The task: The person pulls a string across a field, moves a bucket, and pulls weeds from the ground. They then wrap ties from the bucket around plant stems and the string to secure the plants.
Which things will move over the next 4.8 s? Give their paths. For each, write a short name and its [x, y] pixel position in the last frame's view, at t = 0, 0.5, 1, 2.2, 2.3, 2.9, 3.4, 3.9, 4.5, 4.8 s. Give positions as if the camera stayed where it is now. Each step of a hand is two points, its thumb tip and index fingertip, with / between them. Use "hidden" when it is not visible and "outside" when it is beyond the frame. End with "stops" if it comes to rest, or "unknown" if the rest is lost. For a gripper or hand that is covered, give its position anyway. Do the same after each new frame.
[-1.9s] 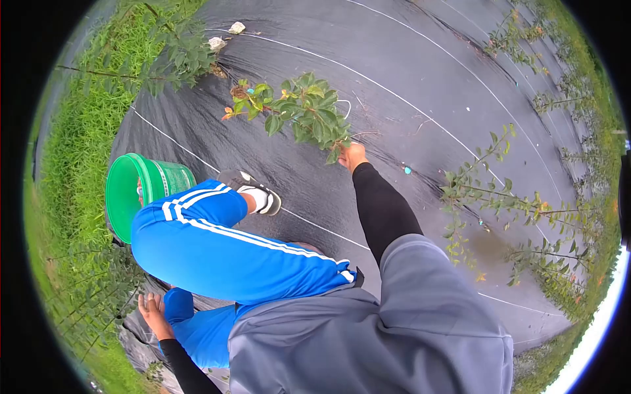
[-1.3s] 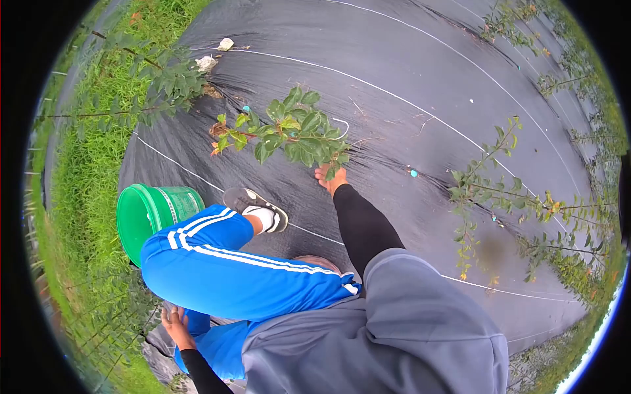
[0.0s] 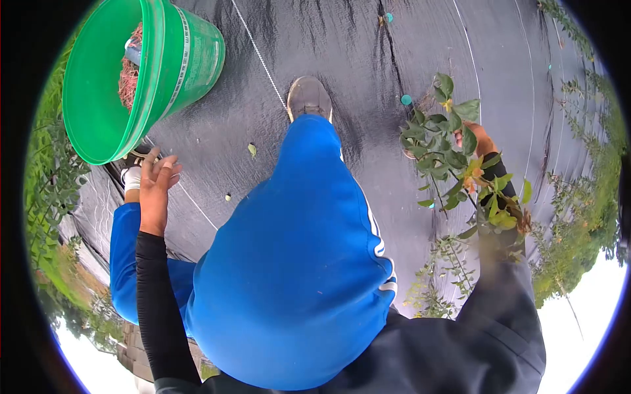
wavy white wire: hidden hidden [503, 113] [384, 295] [378, 304] [353, 218] [471, 59] [509, 106] hidden hidden
left hand: [166, 162]/[161, 149] [197, 153]/[192, 140] [194, 150]/[189, 137] [135, 285]/[127, 251] [137, 289]/[128, 255] [118, 279]/[111, 249] [108, 279]/[99, 237] [119, 284]/[104, 251] unknown
right hand: [457, 123]/[455, 129] [459, 113]/[457, 110] [535, 110]/[528, 112] [382, 295]/[387, 296] [377, 297]/[383, 298] [374, 121]/[379, 112] [508, 19]/[515, 22] unknown

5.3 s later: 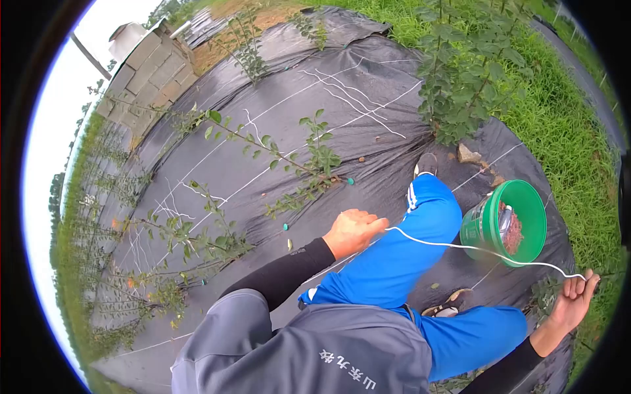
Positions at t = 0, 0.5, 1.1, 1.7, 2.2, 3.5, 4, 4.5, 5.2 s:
green plastic bucket: [507, 224] [507, 224] [507, 224] [507, 224] [507, 224] [531, 206] [536, 179] [535, 187] [535, 191]
wavy white wire: [483, 250] [445, 209] [223, 72] hidden hidden hidden hidden hidden hidden
left hand: [377, 231]/[381, 226] [323, 255]/[325, 252] [258, 213]/[266, 210] [244, 160]/[231, 145] [424, 186]/[429, 159] [537, 166]/[530, 165] [536, 131]/[529, 129] [488, 162]/[483, 163] [490, 171]/[489, 168]
right hand: [595, 275]/[587, 271] [601, 183]/[596, 162] [399, 161]/[414, 103] [433, 303]/[436, 285] [542, 367]/[547, 352] [556, 227]/[553, 227] [560, 198]/[558, 203] [558, 202]/[557, 205] [561, 204]/[560, 210]

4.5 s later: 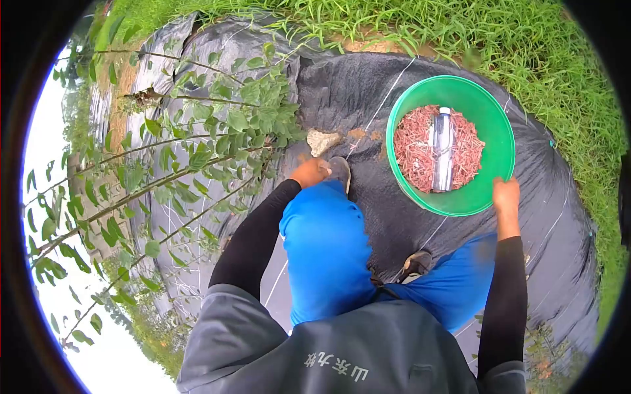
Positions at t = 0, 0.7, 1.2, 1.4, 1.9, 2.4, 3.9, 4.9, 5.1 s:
green plastic bucket: [450, 146] [456, 144] [457, 143] [458, 152] [460, 156] [463, 156] [449, 161] [460, 160] [464, 159]
left hand: [328, 172]/[328, 168] [351, 164]/[349, 158] [283, 152]/[286, 153] [277, 146]/[280, 144] [279, 140]/[281, 138] [270, 135]/[271, 131] [267, 130]/[275, 126] [266, 126]/[273, 119] [287, 133]/[286, 126]
right hand: [498, 178]/[498, 177] [508, 173]/[510, 178] [505, 174]/[511, 178] [509, 178]/[510, 181] [511, 181]/[511, 182] [516, 181]/[515, 185] [508, 174]/[512, 177] [518, 181]/[518, 183] [521, 182]/[521, 183]

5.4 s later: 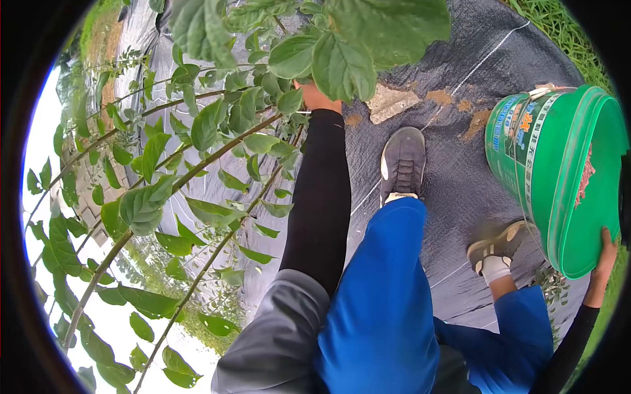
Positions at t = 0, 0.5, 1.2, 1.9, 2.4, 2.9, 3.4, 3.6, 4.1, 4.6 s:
green plastic bucket: [560, 172] [559, 174] [560, 172] [569, 188] [567, 203] [567, 208] [570, 202] [568, 169] stops
left hand: [296, 73]/[311, 54] [291, 70]/[306, 52] [307, 74]/[309, 64] [304, 75]/[302, 71] [302, 72]/[300, 67] [306, 70]/[305, 64] [310, 68]/[301, 63] [319, 72]/[302, 67] [348, 90]/[360, 92] [455, 151]/[455, 158]

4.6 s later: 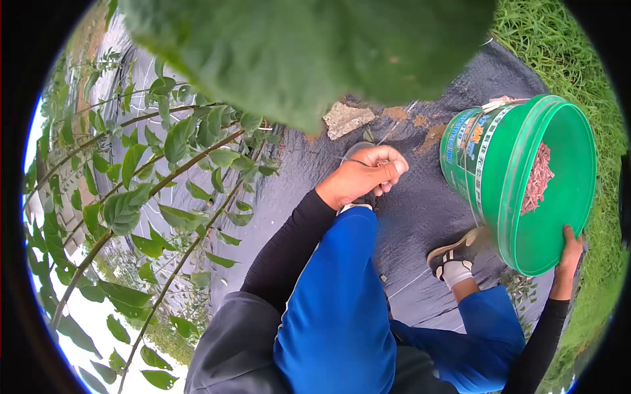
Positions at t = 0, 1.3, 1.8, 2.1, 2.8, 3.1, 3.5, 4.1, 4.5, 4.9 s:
green plastic bucket: [523, 179] [528, 170] [528, 170] [528, 170] [528, 170] [533, 181] [527, 167] [528, 182] stops

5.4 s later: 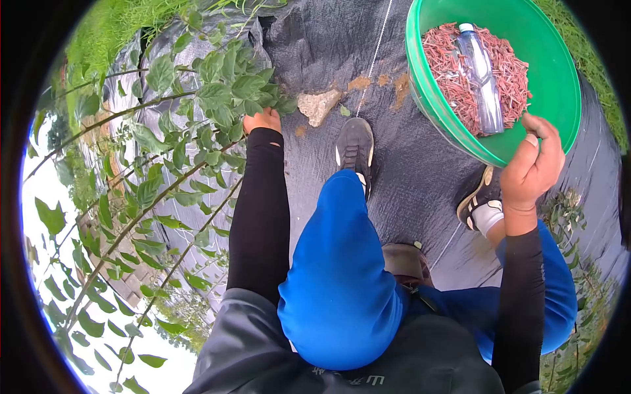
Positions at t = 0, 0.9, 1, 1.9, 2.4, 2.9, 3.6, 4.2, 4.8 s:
small pinkish tie: hidden [220, 265] [199, 355] outside outside [593, 147] hidden hidden hidden
left hand: [267, 101]/[269, 96] [223, 273]/[238, 266] [204, 361]/[213, 351] outside outside [565, 217]/[534, 123] unknown
right hand: [533, 132]/[529, 116] [523, 230]/[547, 208] [508, 272]/[533, 244] [473, 342]/[501, 317] [464, 343]/[488, 318] outside/[421, 385] [538, 316]/[540, 310] unknown

